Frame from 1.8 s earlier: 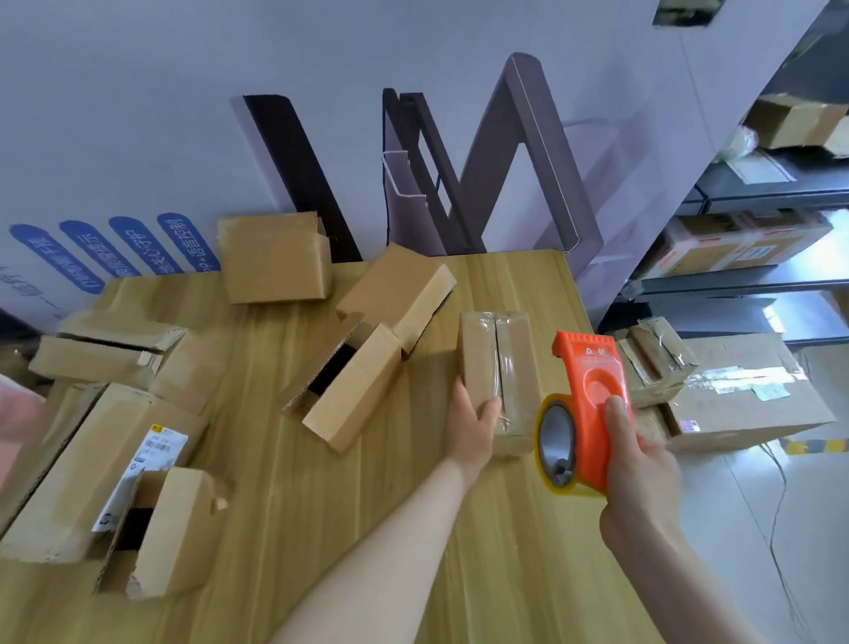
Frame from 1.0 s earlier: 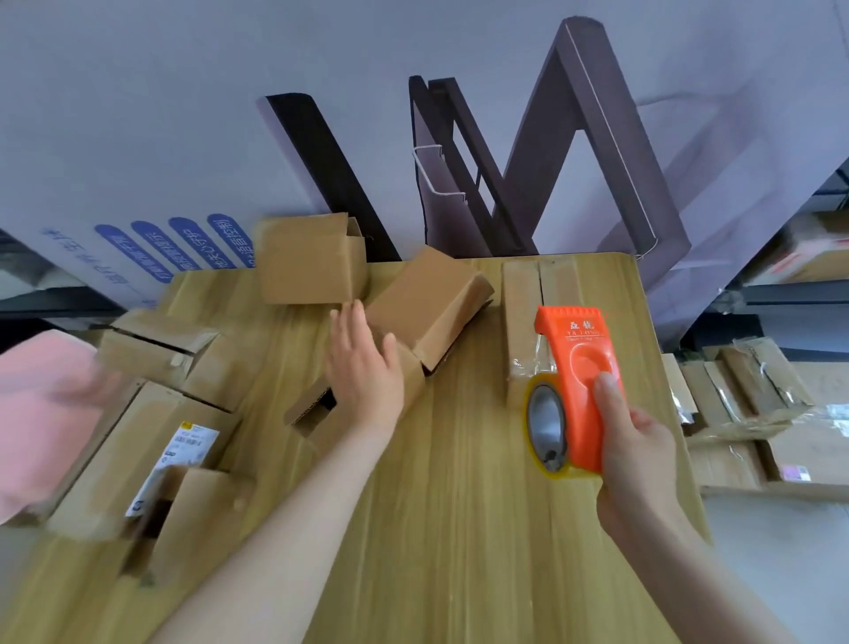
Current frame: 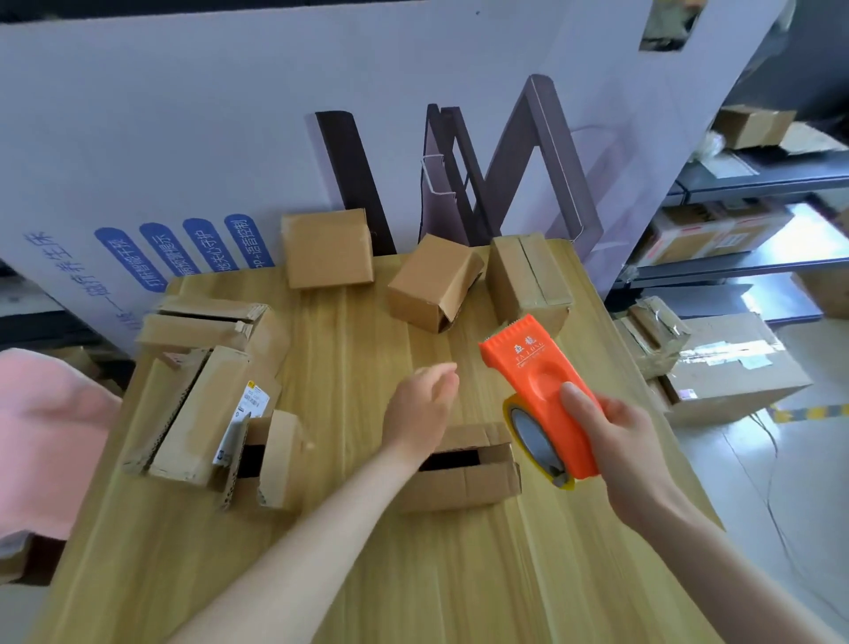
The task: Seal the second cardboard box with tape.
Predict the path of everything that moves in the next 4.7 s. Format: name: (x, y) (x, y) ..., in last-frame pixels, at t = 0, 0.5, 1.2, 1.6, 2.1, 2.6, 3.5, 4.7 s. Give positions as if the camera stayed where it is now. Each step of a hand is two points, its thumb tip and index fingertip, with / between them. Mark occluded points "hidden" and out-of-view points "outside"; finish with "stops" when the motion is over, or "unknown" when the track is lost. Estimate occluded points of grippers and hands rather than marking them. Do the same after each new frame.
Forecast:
orange tape dispenser with tape roll: (541, 401) (530, 385) (527, 386) (518, 388) (585, 436) (548, 437) (519, 444) (528, 450)
left hand: (453, 372)/(456, 361) (442, 310)/(467, 333) (421, 300)/(449, 335) (434, 331)/(431, 334) (365, 415)/(364, 414) (374, 446)/(369, 448) (370, 465)/(357, 463) (441, 425)/(438, 437)
right hand: (561, 384)/(553, 418) (547, 380)/(546, 390) (553, 384)/(543, 390) (536, 382)/(544, 398) (579, 425)/(605, 441) (518, 422)/(551, 421) (496, 432)/(527, 432) (522, 440)/(541, 445)

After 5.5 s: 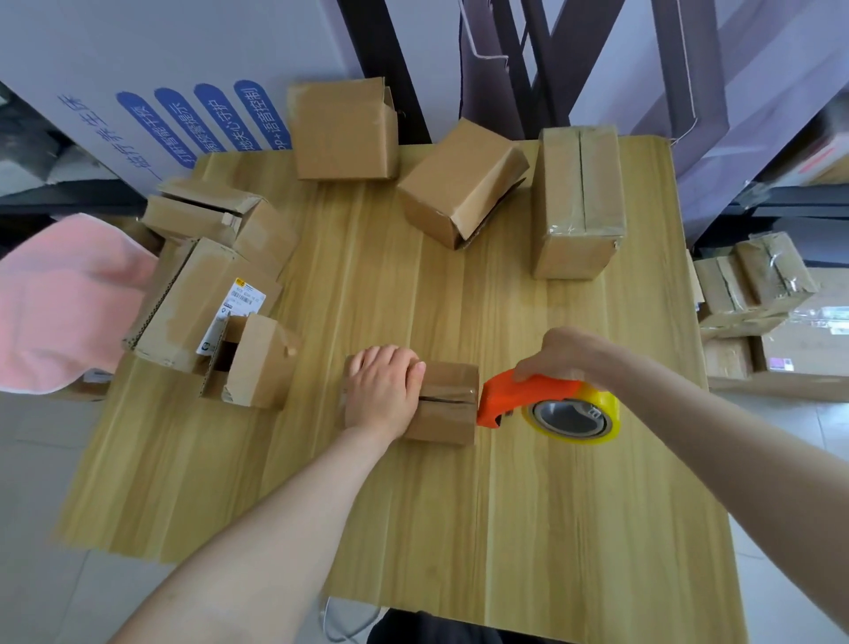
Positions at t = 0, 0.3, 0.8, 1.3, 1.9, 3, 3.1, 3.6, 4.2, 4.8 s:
orange tape dispenser with tape roll: (548, 401) (536, 407) (544, 392) (494, 391) (438, 399) (574, 451) (571, 451) (549, 422) (516, 401) (525, 420)
narrow cardboard box: (414, 400) (414, 400) (425, 429) (420, 435) (420, 435) (420, 435) (420, 435) (428, 440) (440, 445) (459, 440)
left hand: (419, 361)/(413, 369) (450, 394)/(423, 363) (420, 387)/(400, 362) (356, 279)/(392, 275) (391, 290)/(376, 296) (426, 336)/(421, 341) (429, 339)/(424, 344) (424, 358)/(421, 364) (424, 379)/(413, 368) (431, 388)/(405, 360)
right hand: (510, 372)/(541, 371) (533, 386)/(557, 411) (561, 398)/(552, 414) (517, 399)/(510, 408) (447, 431)/(485, 427) (574, 426)/(601, 456) (567, 426)/(595, 453) (549, 405)/(583, 426) (518, 386)/(531, 406) (550, 396)/(541, 442)

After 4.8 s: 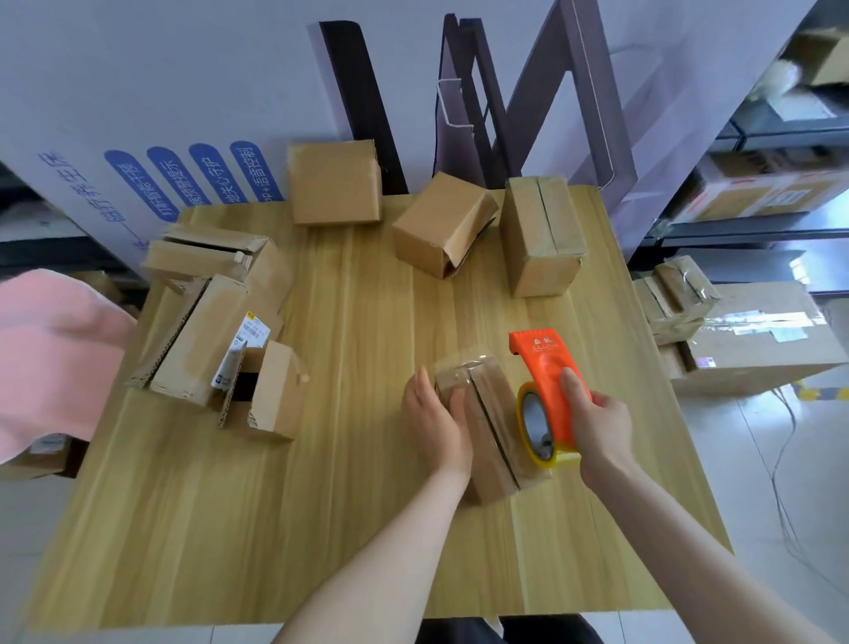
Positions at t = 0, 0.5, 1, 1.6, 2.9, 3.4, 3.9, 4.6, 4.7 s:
orange tape dispenser with tape roll: (547, 396) (546, 396) (545, 396) (541, 397) (572, 419) (558, 368) (568, 338) (607, 356) (627, 380)
narrow cardboard box: (488, 428) (495, 433) (494, 428) (488, 431) (439, 458) (448, 473) stops
left hand: (453, 389)/(424, 368) (493, 382)/(486, 351) (494, 387)/(499, 351) (442, 389)/(454, 372) (445, 401)/(414, 402) (451, 291)/(473, 312) (500, 275)/(498, 281) (385, 254)/(392, 253) (370, 281)/(379, 275)
right hand: (565, 371)/(562, 412) (562, 371)/(562, 410) (562, 372)/(558, 410) (558, 374)/(554, 413) (592, 405)/(578, 439) (570, 365)/(569, 379) (592, 335)/(595, 359) (619, 352)/(631, 366) (635, 373)/(651, 395)

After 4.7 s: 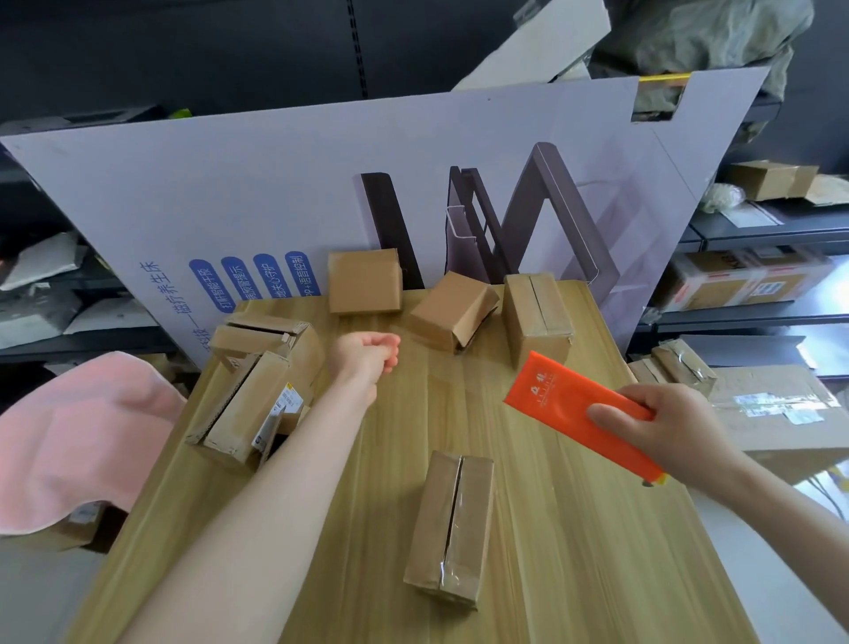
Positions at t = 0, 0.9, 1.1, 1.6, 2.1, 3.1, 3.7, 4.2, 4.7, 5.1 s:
orange tape dispenser with tape roll: (584, 417) (558, 473) (544, 471) (536, 464) (528, 448) (527, 445) (519, 432) (524, 443) (520, 462) (520, 463)
narrow cardboard box: (450, 527) (450, 527) (450, 527) (450, 527) (462, 519) (477, 516) (479, 515) (477, 507) (482, 501) (483, 509)
left hand: (391, 351)/(398, 345) (418, 445)/(416, 453) (425, 452)/(429, 457) (416, 453)/(405, 450) (445, 461)/(434, 459) (445, 464)/(440, 465) (444, 464)/(433, 463) (445, 464)/(435, 466) (452, 471)/(451, 450) (448, 472)/(466, 439)
right hand: (589, 411)/(603, 429) (549, 458)/(577, 475) (536, 455)/(562, 469) (530, 450)/(556, 460) (513, 435)/(526, 439) (518, 431)/(530, 436) (506, 412)/(514, 417) (531, 428)/(547, 459) (536, 442)/(533, 480) (538, 441)/(533, 477)

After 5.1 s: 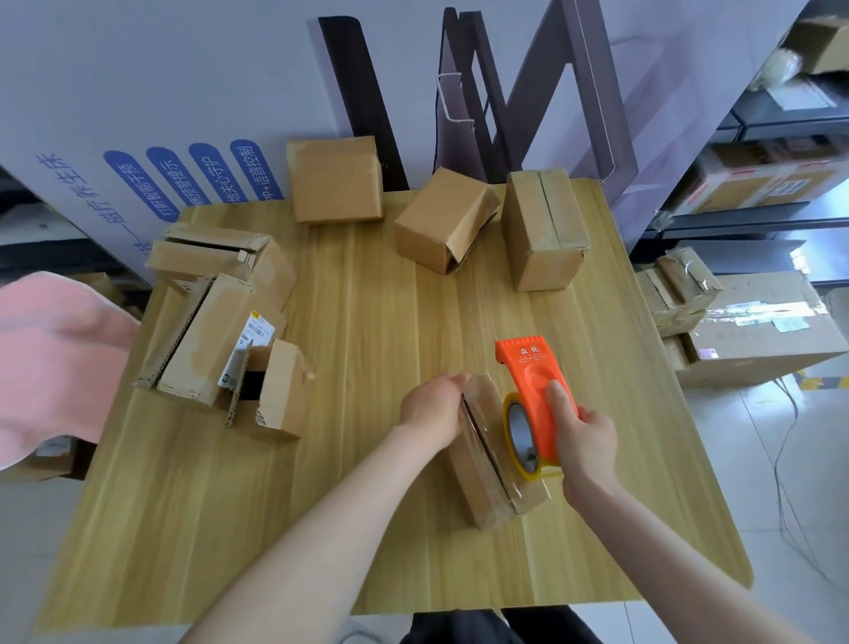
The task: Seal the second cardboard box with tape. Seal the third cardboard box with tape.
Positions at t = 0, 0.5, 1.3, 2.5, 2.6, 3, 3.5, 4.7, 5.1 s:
orange tape dispenser with tape roll: (533, 405) (530, 407) (541, 407) (537, 324) (533, 321) (500, 282) (484, 174) (561, 363) (596, 335)
narrow cardboard box: (488, 451) (488, 452) (488, 452) (487, 294) (487, 294) (471, 297) (462, 224) (463, 233) (463, 233)
brown cardboard box with torn flap: (446, 220) (446, 220) (446, 220) (454, 212) (452, 216) (386, 179) (383, 260) (466, 417) (463, 416)
left hand: (446, 408)/(464, 370) (456, 409)/(487, 377) (473, 421)/(445, 419) (461, 242)/(420, 192) (458, 243)/(419, 196) (406, 208)/(339, 171) (405, 277)/(340, 268) (441, 410)/(497, 381) (472, 235)/(494, 270)
right hand: (555, 381)/(548, 421) (550, 382)/(540, 419) (564, 384)/(549, 425) (549, 315)/(542, 333) (543, 312)/(537, 328) (509, 272)/(498, 306) (496, 160)/(482, 191) (588, 343)/(574, 386) (625, 311)/(613, 346)

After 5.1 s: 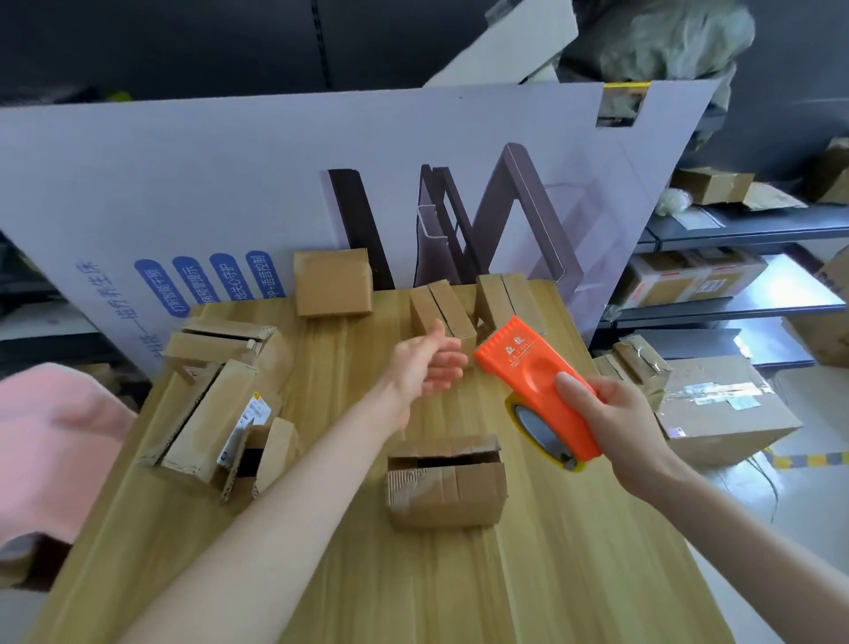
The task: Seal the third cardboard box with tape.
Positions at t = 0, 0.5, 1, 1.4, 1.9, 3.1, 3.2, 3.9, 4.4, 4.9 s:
orange tape dispenser with tape roll: (539, 393) (527, 393) (502, 382) (549, 410) (531, 442) (516, 465) (515, 466) (491, 498) (512, 495) (541, 508)
brown cardboard box with torn flap: (446, 483) (446, 483) (446, 483) (446, 483) (446, 483) (446, 483) (446, 483) (424, 485) stops
left hand: (444, 322)/(463, 349) (456, 336)/(461, 350) (422, 341)/(434, 339) (357, 368)/(361, 360) (343, 443)/(342, 449) (372, 473)/(354, 481) (372, 460)/(370, 471) (425, 448)/(435, 428) (443, 443)/(436, 454) (442, 444)/(437, 455)
right hand: (556, 374)/(552, 401) (541, 383)/(540, 396) (506, 370)/(516, 385) (549, 397)/(561, 411) (505, 425)/(533, 430) (493, 447)/(523, 449) (494, 447)/(524, 450) (486, 481)/(512, 499) (511, 483)/(530, 495) (533, 492)/(558, 506)

